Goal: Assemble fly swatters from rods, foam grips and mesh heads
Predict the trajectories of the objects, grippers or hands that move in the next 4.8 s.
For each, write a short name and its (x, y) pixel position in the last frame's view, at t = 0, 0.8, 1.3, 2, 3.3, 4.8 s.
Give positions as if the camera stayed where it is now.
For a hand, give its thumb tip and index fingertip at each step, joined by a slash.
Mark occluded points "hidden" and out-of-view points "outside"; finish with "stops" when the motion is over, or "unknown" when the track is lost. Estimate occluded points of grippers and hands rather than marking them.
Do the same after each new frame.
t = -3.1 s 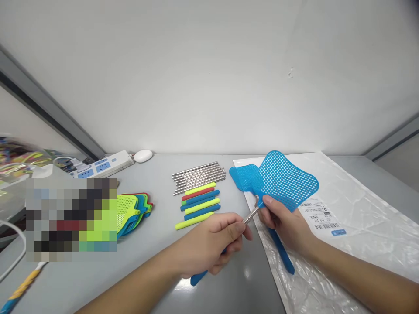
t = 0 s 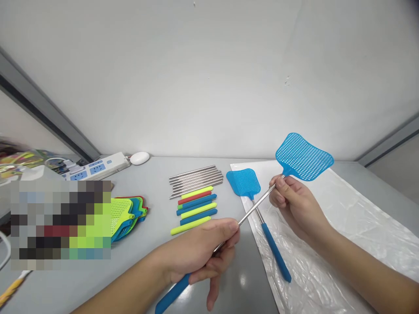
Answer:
blue telescopic fly swatter: (252, 209) (263, 200) (275, 199) (279, 184) hidden hidden
left hand: (239, 224)/(231, 249) (237, 223)/(225, 248) (239, 229)/(225, 252) (220, 219)/(208, 233) unknown
right hand: (275, 179)/(270, 187) (284, 176)/(275, 185) (264, 196)/(255, 201) (294, 168)/(282, 181) (306, 248)/(308, 216) unknown

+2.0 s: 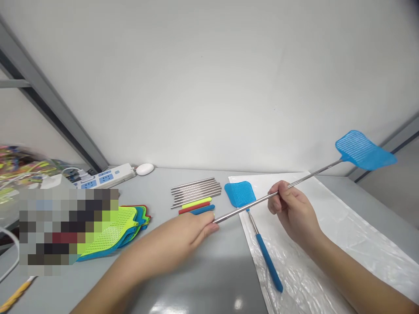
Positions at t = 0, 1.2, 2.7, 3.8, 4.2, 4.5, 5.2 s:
blue telescopic fly swatter: (268, 196) hidden hidden hidden outside outside outside
right hand: (281, 182)/(272, 193) (299, 259)/(301, 228) outside outside outside outside outside

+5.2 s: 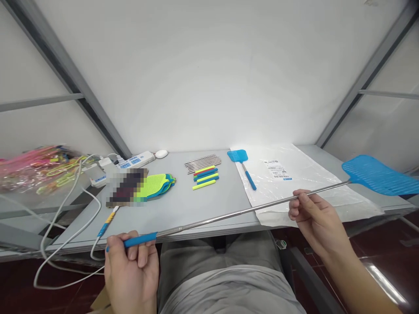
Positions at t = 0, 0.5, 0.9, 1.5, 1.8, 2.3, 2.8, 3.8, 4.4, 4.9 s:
blue telescopic fly swatter: (275, 203) (261, 217) (274, 211) (243, 210) (236, 209) (253, 207) (258, 205) (245, 168) (254, 167) (254, 166)
left hand: (121, 232)/(129, 240) (151, 233)/(155, 240) (175, 215)/(178, 223) (154, 219)/(158, 226) (128, 225)/(144, 229) (193, 210)/(205, 213) (210, 217)/(208, 219) (255, 189)/(252, 182) (253, 189)/(254, 181) (251, 191)/(251, 183)
right hand: (299, 194)/(295, 193) (272, 212)/(270, 212) (257, 214)/(256, 214) (294, 199)/(277, 201) (302, 195)/(296, 208) (279, 203)/(278, 222) (271, 203)/(269, 217) (251, 172)/(253, 167) (252, 176)/(256, 175) (252, 170)/(257, 179)

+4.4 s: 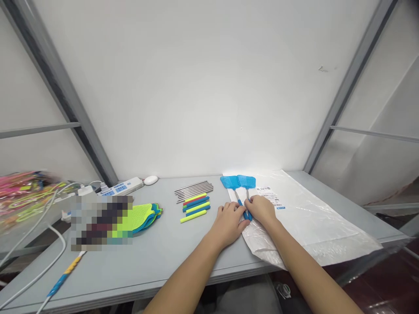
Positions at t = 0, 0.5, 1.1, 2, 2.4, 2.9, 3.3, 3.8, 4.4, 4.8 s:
blue foam grip: (196, 203) (196, 203) (196, 203) (196, 203) (196, 203) (198, 208) (225, 203) (186, 230) (219, 234) (220, 236)
steel telescopic rod: hidden hidden hidden hidden hidden hidden (236, 212) (226, 236) (251, 228) (257, 221)
left hand: (248, 221)/(248, 211) (246, 225)/(245, 215) (180, 233)/(180, 230) (190, 234)/(192, 224) (198, 230)/(194, 227) (199, 227)/(191, 222) (201, 227)/(202, 215) (191, 236)/(205, 225) (224, 238)/(229, 236) (228, 235)/(230, 234)
right hand: (247, 204)/(251, 203) (246, 199)/(252, 209) (193, 190)/(195, 187) unknown

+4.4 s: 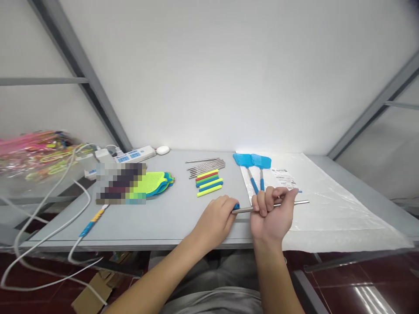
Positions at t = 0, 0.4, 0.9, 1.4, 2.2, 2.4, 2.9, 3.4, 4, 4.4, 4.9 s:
blue foam grip: (230, 208) (232, 210) (224, 209) (217, 217) (213, 221) (222, 228) (176, 218) (137, 255) (153, 242) (164, 235) (174, 233)
steel telescopic rod: (270, 207) (281, 201) (251, 195) (254, 211) (263, 220) (263, 226) (207, 211) (170, 254) (183, 245) (194, 236) (202, 234)
left hand: (235, 212)/(240, 211) (239, 210)/(241, 210) (236, 208)/(237, 212) (223, 201)/(231, 186) (196, 187)/(213, 207) (198, 191)/(221, 213) (140, 202)/(150, 223) (96, 240)/(100, 255) (122, 242)/(144, 237) (137, 236)/(155, 228) (116, 213)/(154, 208)
right hand: (305, 188)/(281, 199) (307, 179)/(284, 192) (246, 176)/(238, 181) (307, 183)/(284, 194) (300, 200)/(281, 215) (309, 198)/(292, 212) (240, 191)/(236, 200) (191, 252)/(190, 266) (199, 248)/(194, 252) (209, 239)/(202, 238) (213, 237)/(207, 237)

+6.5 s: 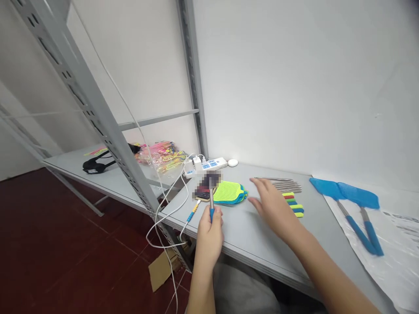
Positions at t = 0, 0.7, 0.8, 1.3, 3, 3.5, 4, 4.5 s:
blue foam grip: (212, 218) (212, 217) (212, 217) (216, 216) (243, 190) (267, 200) (281, 198) (284, 206)
steel telescopic rod: (211, 202) (209, 203) (209, 203) (216, 201) (254, 183) (281, 197) (299, 203) (296, 204)
blue mesh swatter head: (234, 201) (228, 200) (228, 198) (270, 200) hidden (374, 205) outside (414, 209)
lime green mesh swatter head: (227, 191) (225, 190) (225, 189) (233, 180) stops
left hand: (222, 208)/(224, 216) (219, 205)/(221, 210) (220, 205)/(220, 210) (220, 205)/(225, 219) (251, 187)/(252, 186) (280, 198)/(275, 205) (288, 198)/(296, 194) (292, 205)/(294, 196)
right hand: (250, 197)/(248, 180) (236, 197)/(231, 197) (239, 194)/(232, 193) (283, 208)/(278, 201) unknown

